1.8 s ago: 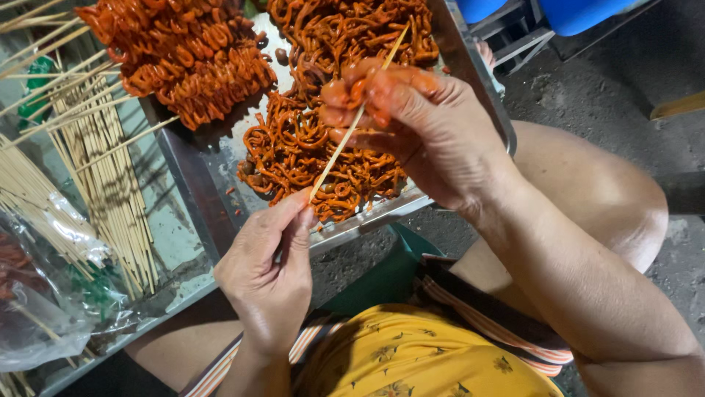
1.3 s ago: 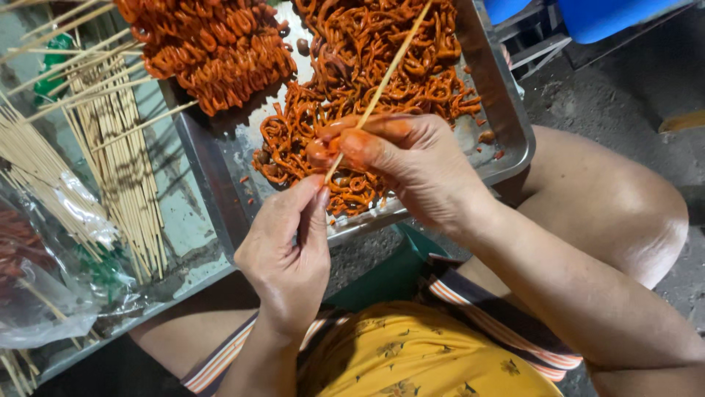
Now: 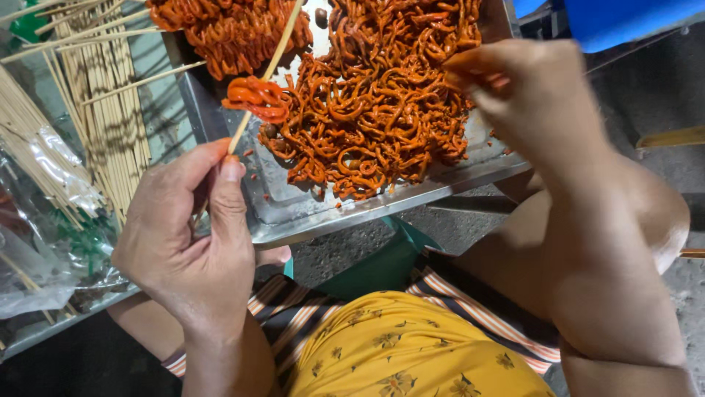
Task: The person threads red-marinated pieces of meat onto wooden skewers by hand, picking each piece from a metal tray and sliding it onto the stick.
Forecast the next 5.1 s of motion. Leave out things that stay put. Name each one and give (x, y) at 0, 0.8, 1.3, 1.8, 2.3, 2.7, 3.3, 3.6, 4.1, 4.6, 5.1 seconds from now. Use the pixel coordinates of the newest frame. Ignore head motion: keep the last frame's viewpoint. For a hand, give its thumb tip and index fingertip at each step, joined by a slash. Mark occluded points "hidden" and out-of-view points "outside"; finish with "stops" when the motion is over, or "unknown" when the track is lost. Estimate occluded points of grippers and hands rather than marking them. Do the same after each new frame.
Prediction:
wooden skewer: (258, 94) (277, 97) (250, 91) (254, 89) (261, 89) (265, 91) (243, 88) (243, 86) (258, 91) (257, 90) (273, 93)
small folded red meat strip: (257, 99) (270, 112) (242, 108) (244, 107) (253, 104) (256, 107) (236, 105) (236, 106) (249, 108) (247, 106) (265, 107)
long red marinated meat strip: hidden hidden hidden hidden hidden hidden hidden hidden hidden (414, 101) (433, 64)
left hand: (234, 155)/(221, 153) (240, 164)/(230, 156) (216, 166)/(207, 158) (219, 165)/(209, 158) (227, 158)/(215, 153) (228, 160)/(216, 158) (212, 168)/(199, 157) (210, 167)/(201, 159) (221, 168)/(211, 160) (221, 165)/(211, 158) (236, 164)/(226, 156)
right hand: (456, 80)/(453, 60) (390, 151)/(384, 102) (447, 72)/(439, 14) (450, 106)/(453, 101) (423, 124)/(431, 94) (420, 122)/(422, 98) (433, 93)/(411, 66) (426, 75)/(410, 41) (412, 176)/(434, 165) (427, 110)/(422, 101) (454, 96)/(440, 51)

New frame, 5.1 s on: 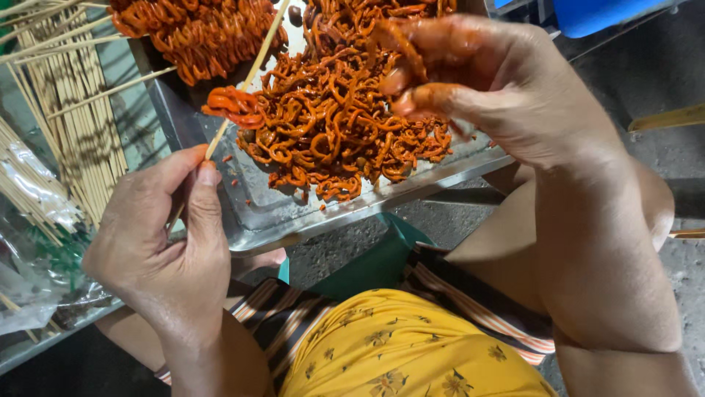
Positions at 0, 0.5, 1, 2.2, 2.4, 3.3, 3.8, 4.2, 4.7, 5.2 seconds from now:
wooden skewer: (242, 90) (254, 93) (285, 90) (321, 127) (324, 126) (333, 131) (327, 140) (317, 148) (336, 141) (302, 123)
small folded red meat strip: (235, 106) (247, 107) (265, 114) (298, 148) (301, 150) (307, 156) (302, 163) (291, 169) (311, 165) (278, 151)
long red marinated meat strip: (405, 55) (386, 90) (433, 39) (419, 60) (417, 66) (426, 58) (420, 64) (399, 74) (397, 75) (382, 61)
left hand: (208, 166)/(196, 158) (217, 159)/(205, 148) (232, 163)/(222, 156) (258, 192)/(250, 171) (259, 191)/(250, 172) (264, 191)/(259, 172) (258, 209)/(249, 186) (243, 214)/(235, 187) (270, 207)/(261, 187) (239, 193)/(228, 175)
right hand: (428, 86)/(412, 41) (399, 88)/(386, 67) (418, 67)/(429, 50) (439, 77)/(437, 41) (439, 79)/(432, 50) (453, 46)/(423, 43) (440, 55)/(423, 47) (423, 77)/(407, 61) (416, 88)/(402, 68) (434, 81)/(438, 61)

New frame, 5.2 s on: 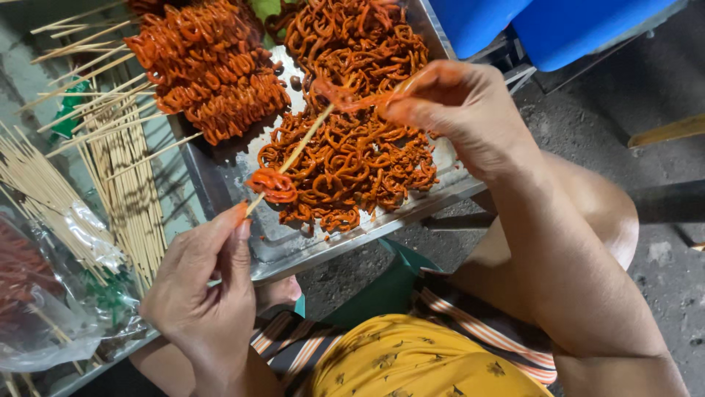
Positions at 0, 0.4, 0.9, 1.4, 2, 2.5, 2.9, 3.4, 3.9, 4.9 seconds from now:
wooden skewer: (291, 160) (314, 164) (316, 166) (305, 175) (309, 170) (303, 172) (310, 171) (321, 168) (277, 156) (321, 161)
small folded red meat strip: (272, 185) (294, 189) (296, 190) (284, 197) (289, 191) (284, 193) (292, 193) (302, 188) (264, 180) (303, 183)
long red marinated meat strip: (355, 101) (377, 102) (379, 104) (368, 116) (371, 110) (368, 111) (369, 107) (365, 113) (327, 94) (374, 102)
left hand: (242, 223)/(231, 209) (260, 224)/(250, 210) (263, 224)/(252, 209) (248, 235)/(239, 213) (255, 226)/(243, 208) (248, 237)/(236, 217) (257, 231)/(247, 210) (268, 229)/(259, 211) (234, 218)/(222, 204) (273, 222)/(265, 205)
right hand: (400, 113)/(403, 97) (411, 84)/(407, 73) (414, 91)/(409, 75) (393, 108)/(393, 83) (401, 87)/(387, 79) (397, 98)/(389, 84) (395, 99)/(388, 82) (387, 110)/(383, 95) (380, 137)/(372, 122) (439, 63)/(425, 58)

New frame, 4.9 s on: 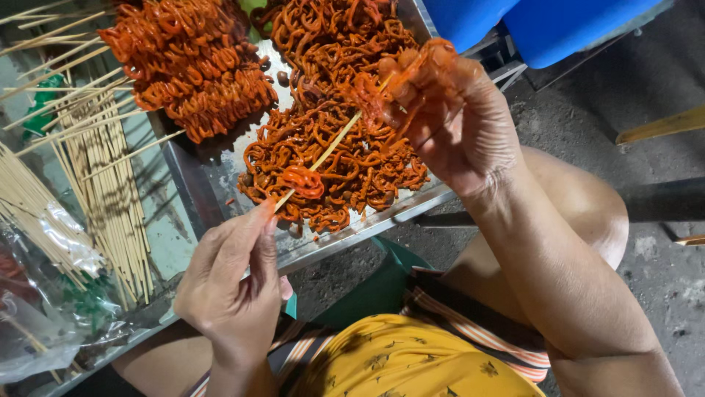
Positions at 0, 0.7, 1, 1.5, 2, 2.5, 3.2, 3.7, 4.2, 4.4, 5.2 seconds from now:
wooden skewer: (322, 160) (323, 158) (320, 160) (312, 175) (302, 167) (312, 166) (308, 171) (312, 168) (326, 166) (324, 164) (324, 160)
small folded red meat strip: (303, 182) (303, 182) (300, 184) (289, 199) (286, 191) (292, 189) (287, 192) (290, 188) (308, 188) stops
long red marinated meat strip: (376, 99) (375, 103) (372, 105) (362, 117) (358, 111) (365, 112) (363, 114) (360, 121) (361, 120) (360, 117) (362, 112)
left hand: (272, 222)/(265, 205) (271, 218)/(263, 202) (270, 220)/(262, 205) (256, 239)/(245, 219) (255, 227)/(243, 207) (259, 228)/(250, 211) (253, 233)/(243, 213) (253, 218)/(245, 204) (272, 226)/(266, 206) stops
right hand: (443, 60)/(427, 55) (413, 80)/(399, 75) (411, 85)/(394, 78) (399, 96)/(386, 85) (412, 87)/(385, 80) (401, 88)/(393, 78) (400, 100)/(398, 85) (394, 112)/(385, 94) (386, 116)/(381, 91) (408, 85)/(388, 92) (406, 84)/(399, 69)

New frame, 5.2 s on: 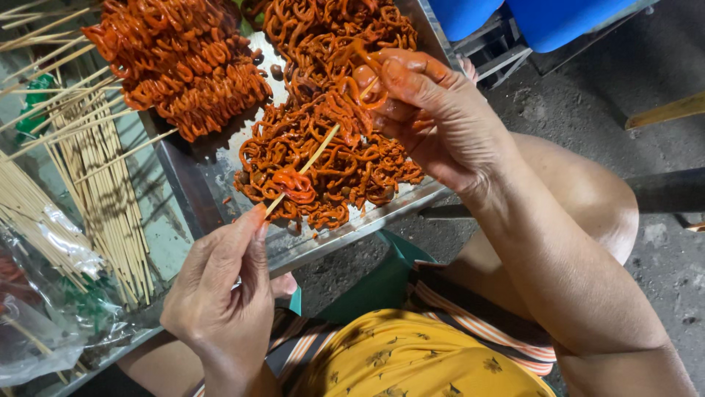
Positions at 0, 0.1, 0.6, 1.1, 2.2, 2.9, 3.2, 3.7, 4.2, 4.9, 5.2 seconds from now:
left hand: (262, 224)/(251, 207) (261, 226)/(251, 210) (257, 221)/(248, 209) (263, 222)/(251, 208) (256, 227)/(242, 210) (250, 231)/(235, 211) (257, 236)/(246, 218) (258, 225)/(245, 209) (277, 225)/(269, 211) (266, 221)/(256, 207) (262, 224)/(250, 207)
right hand: (399, 74)/(392, 58) (401, 74)/(391, 58) (394, 83)/(382, 65) (388, 84)/(383, 71) (400, 82)/(393, 63) (385, 107)/(382, 86) (381, 100)/(375, 64) (410, 59)/(408, 78) (403, 64)/(385, 45) (400, 83)/(396, 59) (396, 86)/(391, 60)

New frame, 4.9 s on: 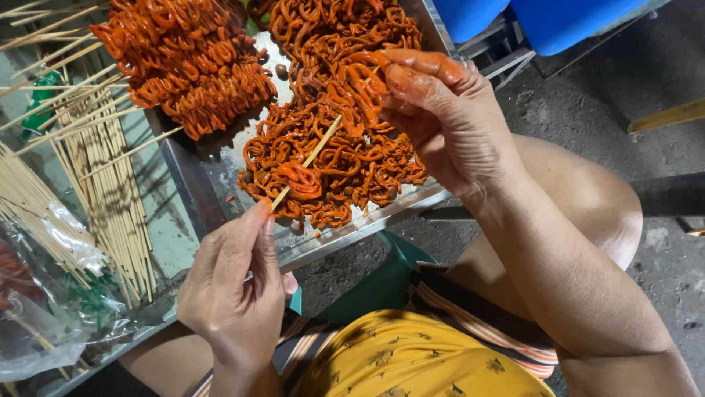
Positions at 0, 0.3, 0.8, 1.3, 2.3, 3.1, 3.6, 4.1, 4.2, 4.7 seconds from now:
wooden skewer: (314, 153) (311, 153) (318, 156) (332, 161) (305, 155) (328, 136) (331, 137) (331, 129) (334, 127) (342, 121)
small folded red meat strip: (298, 180) (295, 180) (299, 183) (306, 192) (285, 185) (308, 162) (315, 160) (311, 158) (315, 155) (332, 141)
long red marinated meat strip: (358, 94) (354, 94) (356, 100) (378, 111) (345, 100) (360, 86) (350, 99) (325, 126) (329, 124) (346, 108)
left hand: (272, 219)/(261, 204) (267, 221)/(256, 205) (270, 221)/(259, 205) (270, 227)/(261, 211) (254, 221)/(242, 203) (279, 202)/(271, 187) (283, 221)/(277, 189) (287, 204)/(276, 186) (290, 202)/(281, 184) (296, 205)/(288, 189)
right hand: (407, 83)/(404, 59) (404, 86)/(400, 59) (398, 90)/(397, 74) (411, 76)/(375, 66) (395, 86)/(393, 61) (399, 66)/(377, 44) (377, 93)/(359, 81) (345, 144)/(340, 111) (339, 138)/(345, 117) (355, 118)/(348, 100)

